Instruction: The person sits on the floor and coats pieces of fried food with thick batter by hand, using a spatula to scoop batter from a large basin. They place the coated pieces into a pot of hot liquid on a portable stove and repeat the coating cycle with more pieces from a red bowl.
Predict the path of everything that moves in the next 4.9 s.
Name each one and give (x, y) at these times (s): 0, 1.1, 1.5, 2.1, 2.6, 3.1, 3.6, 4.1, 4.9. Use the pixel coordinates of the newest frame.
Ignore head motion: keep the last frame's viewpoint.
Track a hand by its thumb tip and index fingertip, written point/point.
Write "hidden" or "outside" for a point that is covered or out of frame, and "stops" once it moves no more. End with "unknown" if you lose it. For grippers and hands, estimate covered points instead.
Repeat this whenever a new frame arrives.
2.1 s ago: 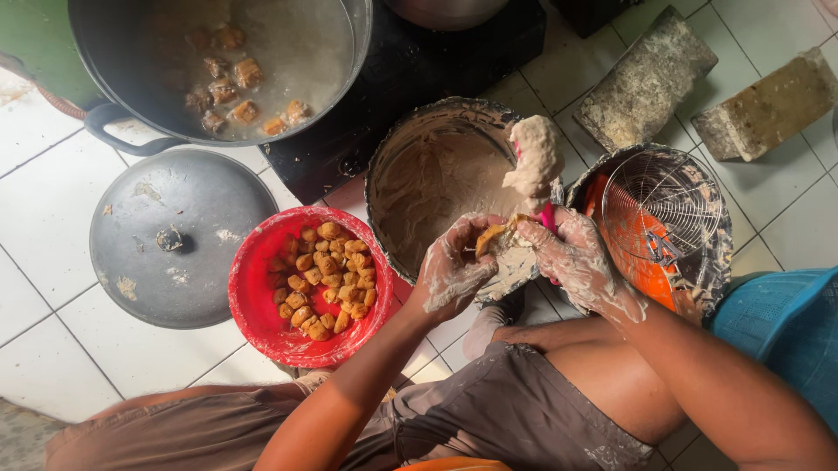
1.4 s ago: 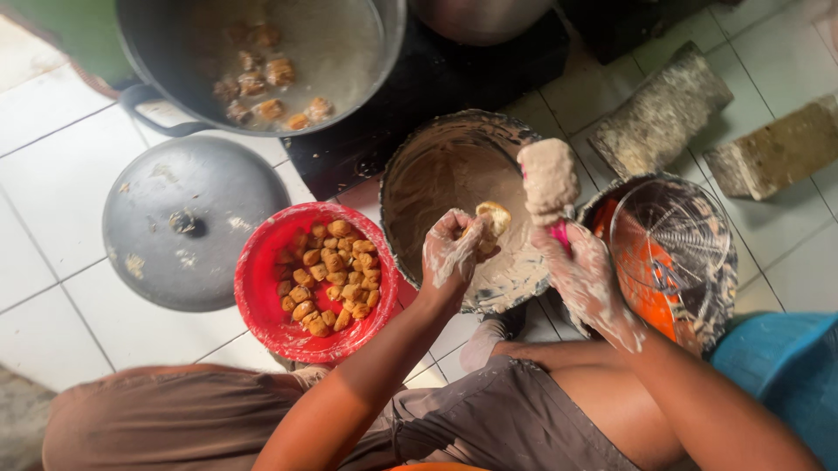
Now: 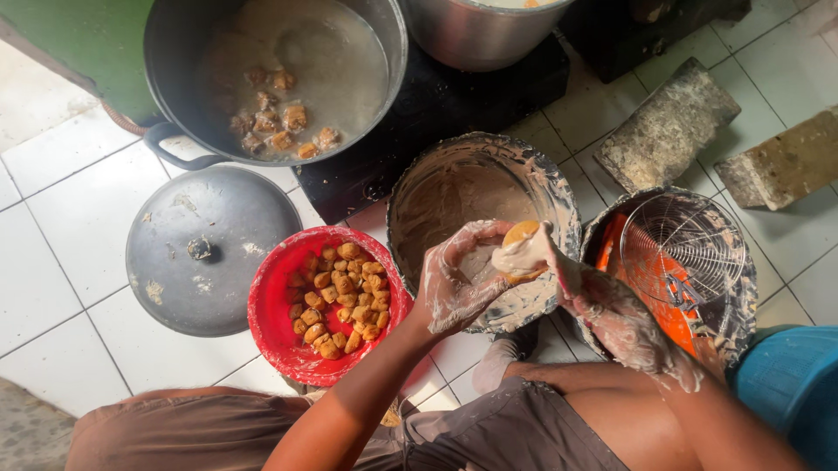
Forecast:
pink spatula: (560, 268) (582, 271) (522, 257) (467, 231) (475, 206) (564, 253) (557, 267) (566, 256) (477, 292)
golden fried tofu piece: hidden hidden hidden hidden hidden (431, 270) (521, 286) (526, 288) hidden
left hand: (514, 280)/(507, 232) (301, 124)/(270, 93) (350, 240)/(342, 214) (325, 334)/(302, 323) (310, 307)/(307, 303) (414, 264)/(423, 260) (527, 305)/(495, 255) (519, 298)/(517, 300) (338, 321)/(340, 332)
right hand: (573, 300)/(552, 284) (593, 275)/(575, 291) (524, 252)/(522, 257) (464, 234)/(462, 231) (479, 217)/(475, 215) (538, 286)/(551, 277) (532, 299)/(532, 288) (549, 285)/(545, 280) (474, 299)/(477, 273)

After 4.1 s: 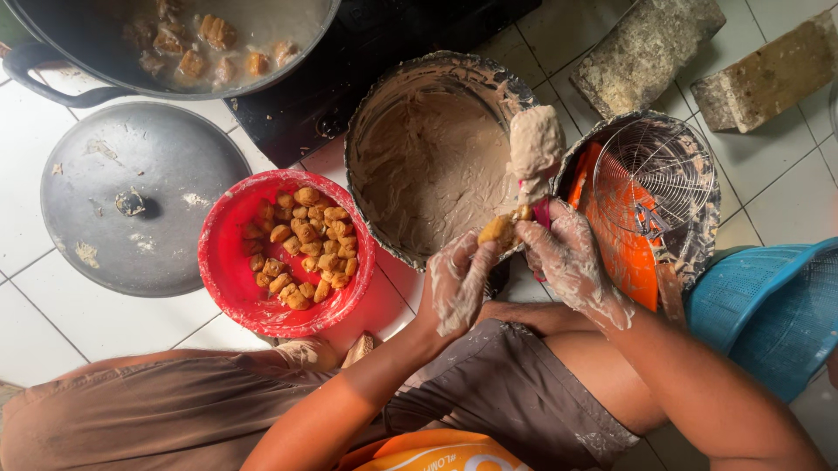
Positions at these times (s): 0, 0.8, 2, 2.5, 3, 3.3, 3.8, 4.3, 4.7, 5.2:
pink spatula: (540, 194) (448, 232) (517, 154) (528, 172) (521, 183) (534, 184) (565, 177) (543, 194) (508, 204) (534, 200)
golden fried tofu piece: hidden hidden (467, 191) (487, 224) (463, 173) (499, 192) (482, 188) (474, 178) (409, 145) (224, 48)
left hand: (490, 242)/(489, 242) (304, 270)/(309, 280) (477, 194)/(461, 171) (483, 228)/(490, 217) (476, 164)/(471, 164) (510, 213)/(502, 167) (490, 226)/(497, 148) (475, 207)/(466, 162) (421, 169)/(402, 129) (253, 69)/(207, 12)
right hand: (522, 226)/(517, 220) (445, 238)/(447, 212) (491, 214)/(508, 167) (508, 215)/(515, 183) (539, 196)/(516, 202) (545, 206)/(542, 198) (585, 203)/(579, 196) (557, 214)/(532, 218) (527, 217)/(507, 229) (549, 204)/(527, 223)

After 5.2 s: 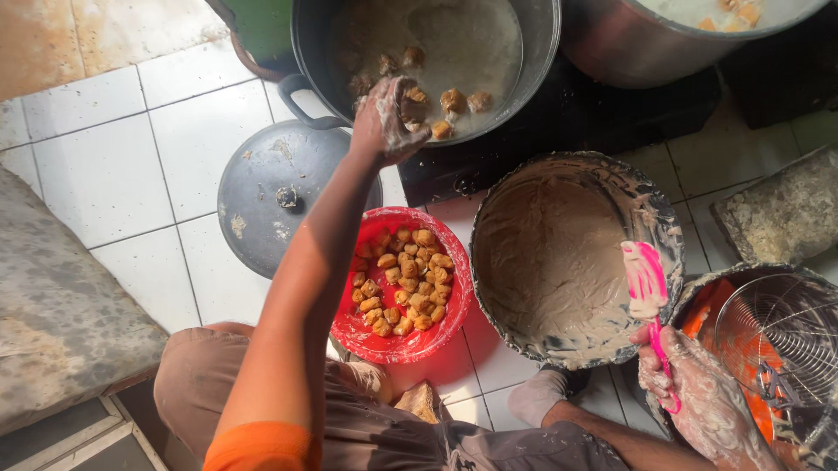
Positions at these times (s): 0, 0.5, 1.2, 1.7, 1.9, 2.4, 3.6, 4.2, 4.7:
pink spatula: (652, 318) (614, 275) (562, 246) (578, 235) (608, 221) (649, 299) (668, 301) (706, 296) (642, 300)
golden fried tofu piece: hidden hidden hidden hidden hidden (590, 292) (632, 263) (643, 256) (593, 260)
left hand: (428, 126)/(414, 76) (393, 246)/(387, 224) (366, 318)/(355, 298) (374, 294)/(368, 279) (400, 284)/(395, 263) (582, 296)/(584, 271) (635, 291)/(621, 274) (623, 300)/(637, 255) (603, 294)/(593, 237)
right hand: (670, 329)/(637, 338) (621, 274)/(613, 272) (573, 228)/(555, 230) (578, 238)/(574, 235) (605, 228)/(601, 234) (607, 322)/(627, 316) (677, 314)/(655, 325) (707, 322)/(702, 309) (649, 332)/(626, 336)

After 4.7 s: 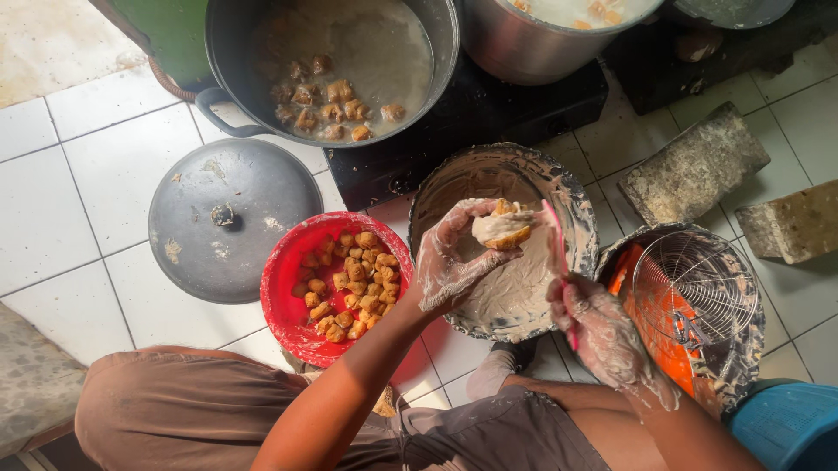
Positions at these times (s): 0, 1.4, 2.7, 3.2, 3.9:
pink spatula: (560, 264) (501, 279) (577, 197) (622, 278) (599, 259)
left hand: (516, 254)/(503, 207) (347, 328)/(335, 291) (320, 290)/(316, 296) (333, 254)/(319, 232) (416, 229)/(401, 223)
right hand: (569, 291)/(552, 299) (495, 272)/(493, 274) (586, 209)/(577, 203) (465, 348)/(467, 358) (589, 287)/(587, 283)

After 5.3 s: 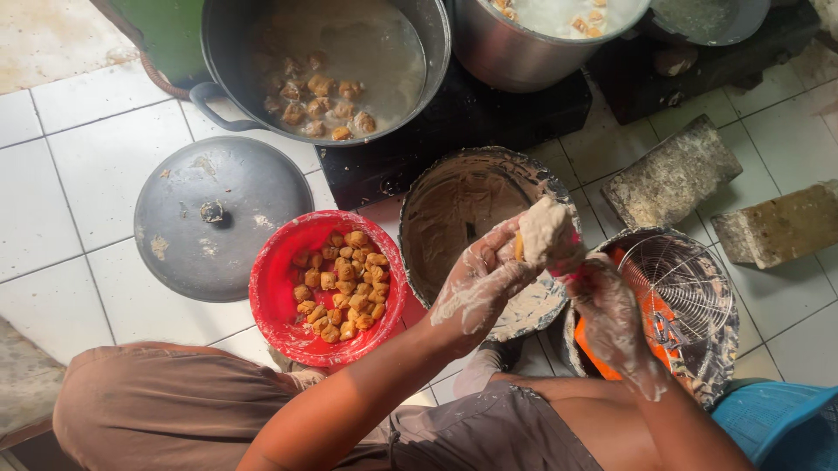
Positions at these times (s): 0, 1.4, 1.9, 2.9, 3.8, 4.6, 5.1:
pink spatula: (568, 258) (553, 270) (547, 273) (486, 233) (531, 181) (561, 244) (565, 239)
golden fried tofu piece: (528, 243) (382, 136) hidden hidden hidden hidden hidden
left hand: (531, 267)/(538, 216) (397, 150)/(384, 107) (336, 144)/(328, 114) (322, 336)/(310, 305) (328, 297)/(326, 289) (536, 293)/(512, 268) (518, 266)/(523, 266)
right hand: (568, 281)/(570, 268) (577, 293)/(568, 301) (563, 295)/(553, 303) (482, 233)/(478, 230) (530, 197)/(533, 198) (539, 276)/(537, 261) (538, 269)/(540, 255)

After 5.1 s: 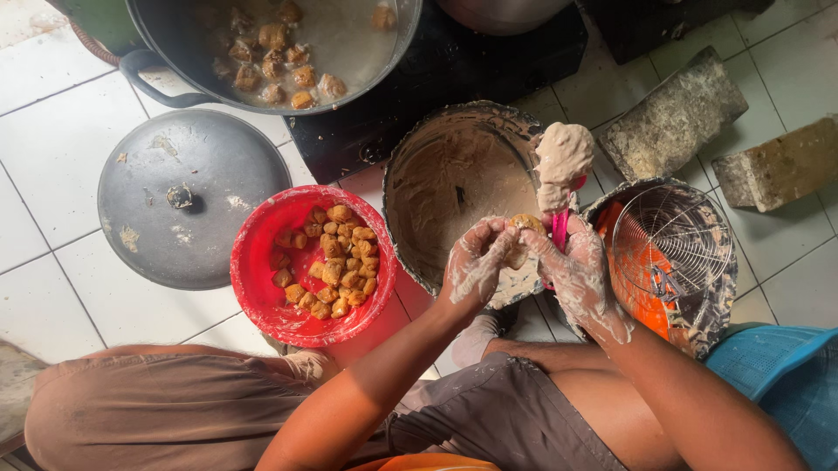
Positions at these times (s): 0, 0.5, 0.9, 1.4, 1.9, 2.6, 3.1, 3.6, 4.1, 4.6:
pink spatula: (560, 203) (548, 221) (547, 222) (575, 213) (525, 239) (541, 246) (525, 229) (504, 229) (506, 209) (531, 156)
golden fried tofu piece: (524, 232) (485, 196) (524, 208) (489, 189) (484, 204) (339, 104) hidden hidden hidden hidden
left hand: (511, 234)/(517, 233) (485, 194)/(485, 201) (530, 247)/(524, 185) (487, 230)/(491, 166) (496, 238)/(488, 177) (364, 114)/(353, 90) (321, 183)/(309, 162) (333, 278)/(314, 265) (326, 300)/(312, 282) (341, 236)/(341, 234)
right hand: (532, 237)/(535, 221) (554, 230)/(532, 241) (552, 246)/(548, 235) (576, 234)/(566, 226) (538, 261)/(529, 255) (556, 263)/(561, 259) (541, 240)/(539, 244) (500, 220)/(495, 226) (504, 214)/(498, 213) (529, 172)/(526, 176)

